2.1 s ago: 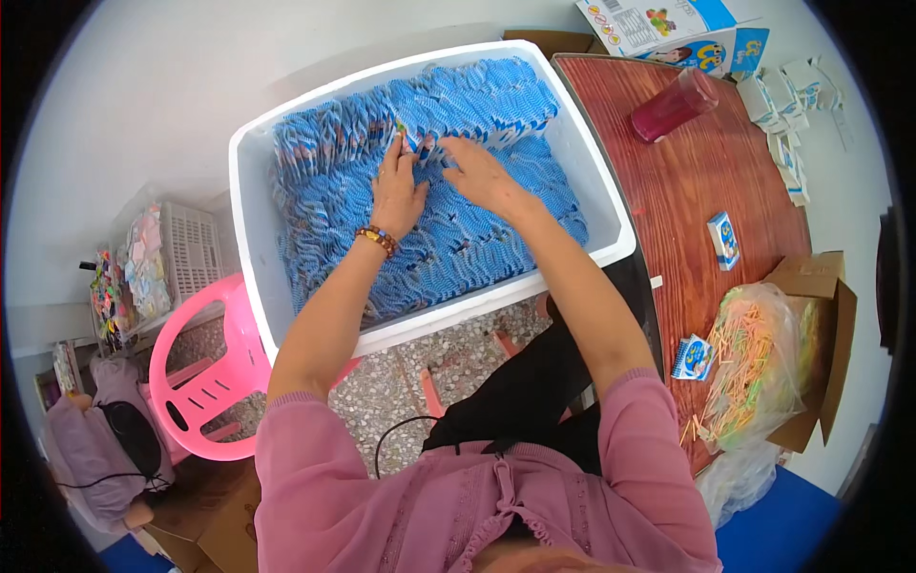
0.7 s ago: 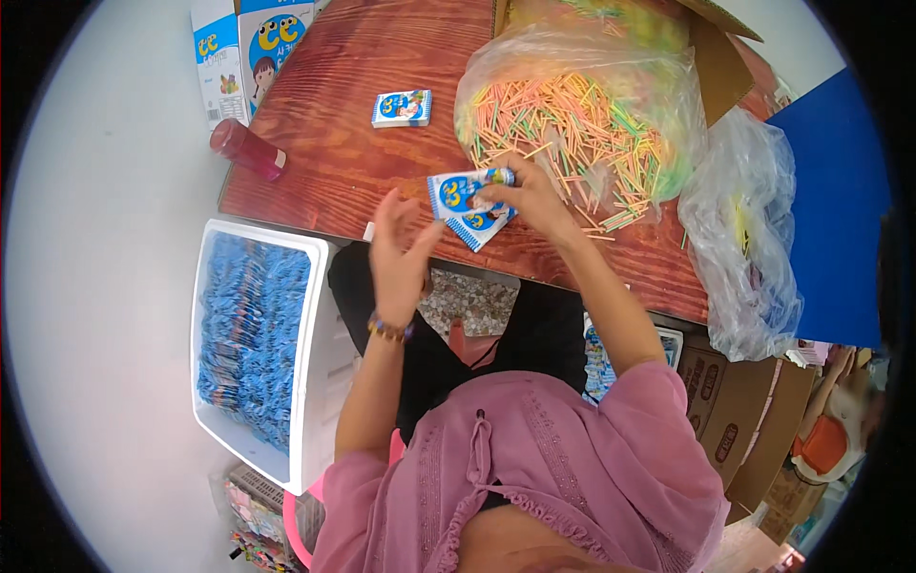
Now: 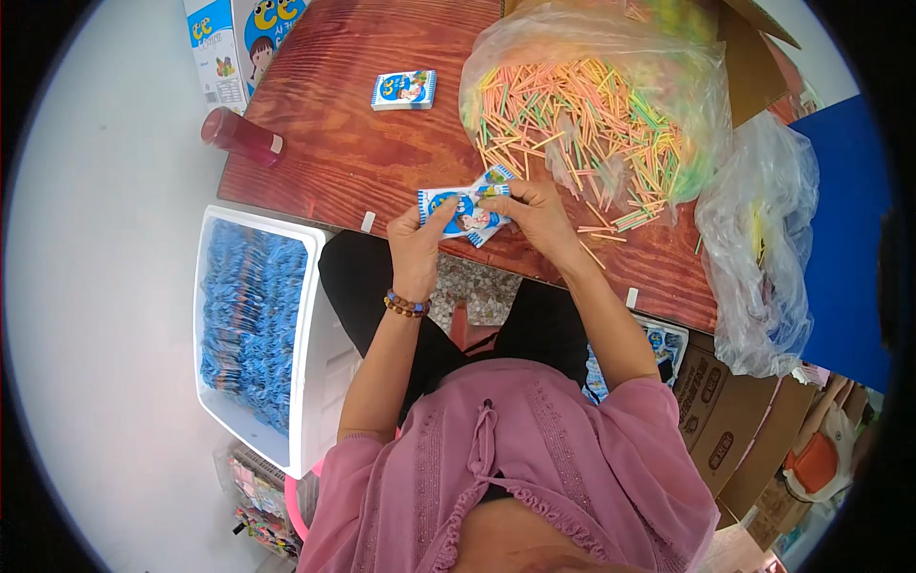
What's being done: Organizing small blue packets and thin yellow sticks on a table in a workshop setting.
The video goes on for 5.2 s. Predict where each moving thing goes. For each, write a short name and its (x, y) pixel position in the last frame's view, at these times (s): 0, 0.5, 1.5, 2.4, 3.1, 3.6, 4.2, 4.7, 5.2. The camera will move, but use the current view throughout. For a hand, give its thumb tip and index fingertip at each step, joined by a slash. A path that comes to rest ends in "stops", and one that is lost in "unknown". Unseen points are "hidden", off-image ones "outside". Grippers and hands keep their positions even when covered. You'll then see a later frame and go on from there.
small blue and white packet: (458, 211) (450, 206) (432, 197) (427, 194) (453, 204) (487, 187) (476, 184) (429, 159) (409, 117)
bunch of thin colored sticks: hidden hidden hidden (566, 107) (565, 124) (570, 150) (518, 163) hidden hidden
left hand: (450, 205)/(455, 198) (429, 197)/(439, 199) (411, 192)/(424, 190) (406, 189)/(420, 187) (432, 199)/(447, 196) (461, 175)/(482, 184) (452, 178)/(479, 178) (416, 169)/(439, 153) (394, 170)/(390, 161)
right hand: (484, 204)/(478, 203) (478, 234)/(465, 210) (493, 91)/(508, 87) (553, 104)/(552, 98) (554, 125)/(553, 122) (583, 138)/(567, 121) (516, 163)/(506, 147) (460, 165)/(461, 165) (419, 92)/(427, 93)

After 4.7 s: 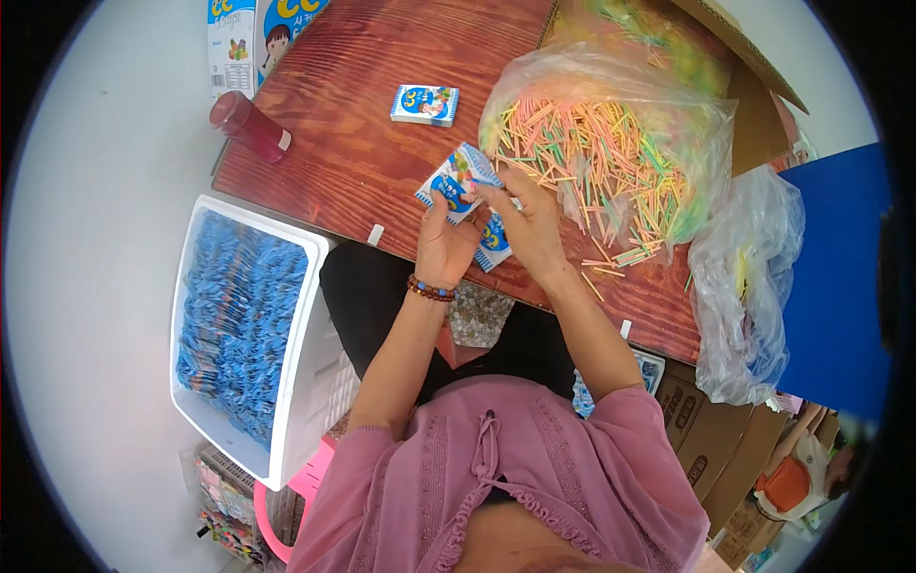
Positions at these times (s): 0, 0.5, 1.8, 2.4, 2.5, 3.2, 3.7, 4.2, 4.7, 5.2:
small blue and white packet: (457, 182) (427, 132) (419, 131) stops
small blue and white packet: (494, 239) (494, 239) (482, 223) (473, 229) (468, 228) (466, 244) (472, 247) (464, 245) stops
bunch of thin colored sticks: hidden hidden hidden hidden hidden hidden hidden (600, 125) (598, 146) (590, 152)
left hand: (436, 189)/(459, 175) (408, 185)/(403, 175) (469, 219)/(471, 217) (452, 218)/(462, 219) (446, 216)/(457, 218) (444, 229)/(456, 229) (449, 231)/(459, 228) (445, 233)/(455, 230) stops
right hand: (485, 192)/(485, 191) (439, 108)/(445, 110) (507, 215)/(502, 211) (511, 220)/(504, 219) (525, 219)/(516, 209) (551, 123)/(565, 120) (551, 118)/(554, 117) (585, 130)/(581, 121) (589, 147)/(590, 137) (578, 152)/(586, 148)

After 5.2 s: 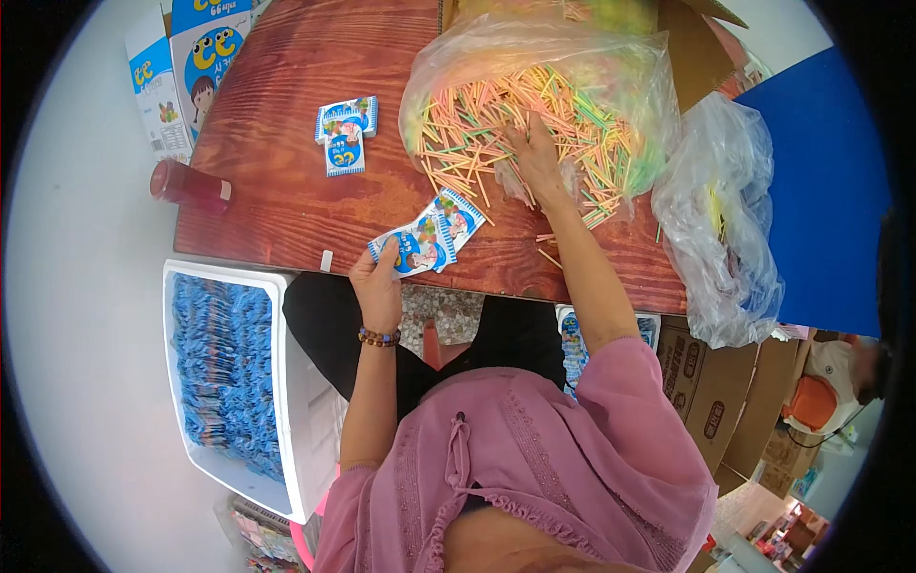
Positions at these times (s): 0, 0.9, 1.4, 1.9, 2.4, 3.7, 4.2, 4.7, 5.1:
small blue and white packet: (412, 246) (414, 227) (407, 229) (408, 222) (409, 229) (392, 164) (400, 169) (388, 174) (375, 165)
bunch of thin colored sticks: (521, 125) (470, 177) (450, 188) (443, 195) (424, 215) hidden hidden hidden hidden
few thin yellow sticks: hidden hidden hidden hidden hidden (450, 153) (436, 122) (420, 131) (434, 148)
left hand: (389, 244)/(396, 239) (386, 223)/(406, 224) (381, 222)/(404, 215) (384, 222)/(403, 217) (388, 222)/(408, 217) (365, 173)/(381, 163) (372, 171)/(391, 161) (359, 182)/(382, 165) (349, 181)/(370, 158)
right hand: (508, 128)/(516, 122) (478, 157)/(455, 166) (442, 186)/(426, 187) (455, 169)/(433, 182) (436, 191)/(402, 199) (461, 173)/(464, 171) (440, 128)/(441, 130) (424, 139)/(415, 137) (421, 149)/(409, 138)

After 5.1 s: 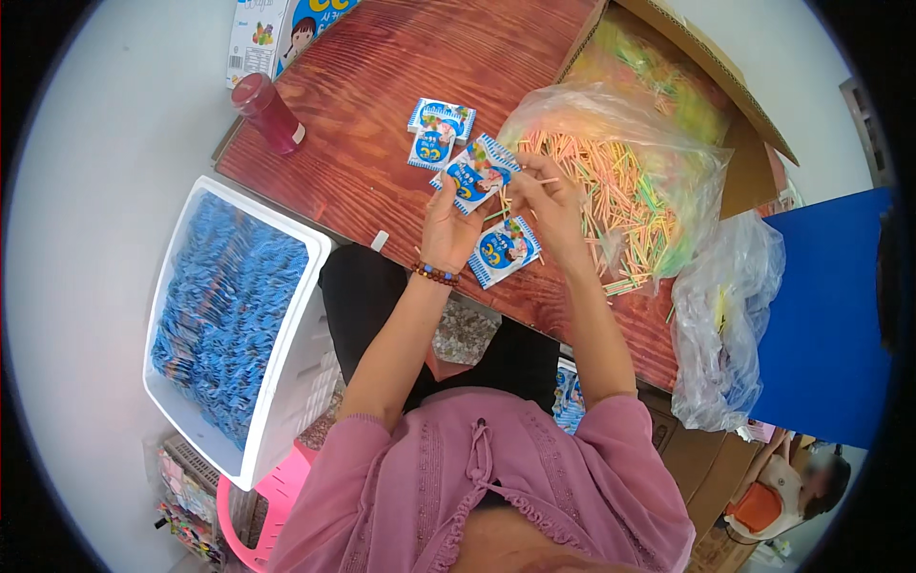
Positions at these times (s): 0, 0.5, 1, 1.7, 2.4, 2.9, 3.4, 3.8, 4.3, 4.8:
small blue and white packet: (477, 172) (463, 182) (434, 152) stops
small blue and white packet: (504, 251) (504, 251) (504, 251) (504, 251) (504, 251) (504, 251) (495, 233) (489, 246) (478, 254) (485, 251)
left hand: (440, 175)/(464, 163) (448, 183)/(453, 169) (406, 189)/(391, 174) (420, 221)/(415, 212) (462, 232)/(449, 226) (479, 218)/(472, 213) (480, 230)/(482, 225) (472, 247)/(472, 245) (473, 245)/(476, 242) (458, 238)/(471, 242)
right hand: (522, 175)/(513, 161) (476, 172)/(474, 175) (443, 138)/(452, 146) (464, 231)/(471, 228) (495, 237)/(512, 220) (507, 222)/(521, 205) (516, 248)/(518, 230) (509, 257)/(505, 249) (513, 252)/(505, 253) (521, 271)/(523, 252)

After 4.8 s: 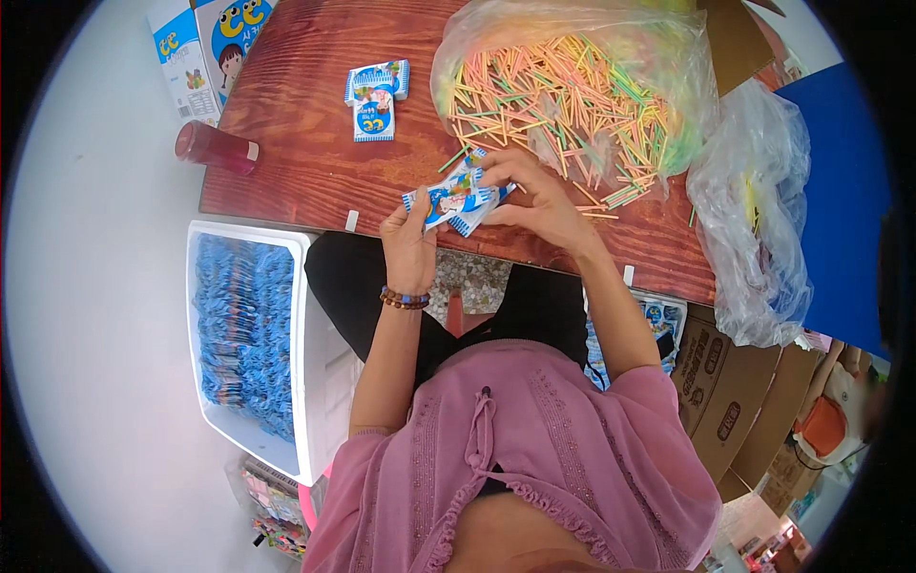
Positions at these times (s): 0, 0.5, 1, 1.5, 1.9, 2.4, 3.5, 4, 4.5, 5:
small blue and white packet: (449, 198) (444, 195) (455, 202) (457, 206) (459, 215) (467, 202) (456, 209) stops
bunch of thin colored sticks: hidden hidden hidden hidden hidden hidden hidden (575, 60) (569, 96) (569, 92)
left hand: (419, 194)/(435, 193) (416, 196)/(425, 187) (432, 200)/(439, 195) (425, 202)/(439, 196) (439, 209)/(446, 200) (435, 204)/(452, 208) (417, 210)/(433, 211) stops
right hand: (489, 209)/(485, 188) (491, 201)/(486, 177) (479, 225)/(461, 189) (484, 229)/(464, 201) (472, 235)/(457, 214) (489, 230)/(476, 218) (563, 66)/(572, 63) (570, 66)/(577, 64) (562, 104)/(564, 93) (568, 100)/(564, 98)

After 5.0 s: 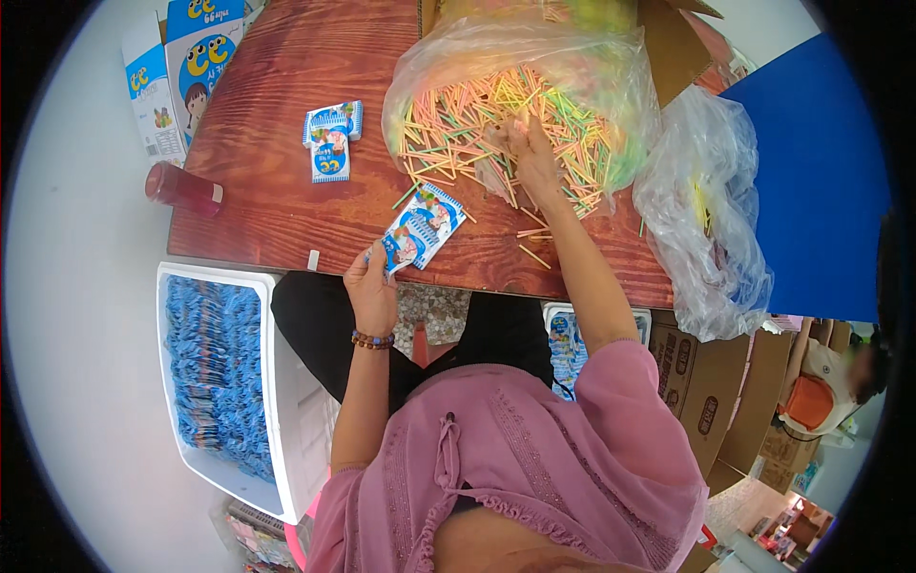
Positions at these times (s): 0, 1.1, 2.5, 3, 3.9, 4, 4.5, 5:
small blue and white packet: (408, 242) (418, 216) (361, 183) (333, 161) (330, 168) stops
small blue and white packet: (435, 213) (435, 213) (435, 213) (435, 213) (435, 213) (435, 213) (412, 217) (403, 205)
bunch of thin colored sticks: (515, 122) (455, 177) hidden hidden hidden hidden hidden hidden
left hand: (374, 244)/(387, 241) (388, 213)/(408, 210) (361, 186)/(364, 176) (313, 194)/(297, 188) (413, 194)/(395, 189) (405, 217)/(385, 213) (393, 221)/(382, 222) (393, 208)/(394, 202)
right hand: (514, 129)/(510, 127) (446, 182)/(432, 182) (370, 169)/(369, 175) (340, 137)/(356, 140) (450, 219)/(445, 213) (431, 226)/(426, 219) (444, 200)/(438, 181) (431, 201)/(429, 192)

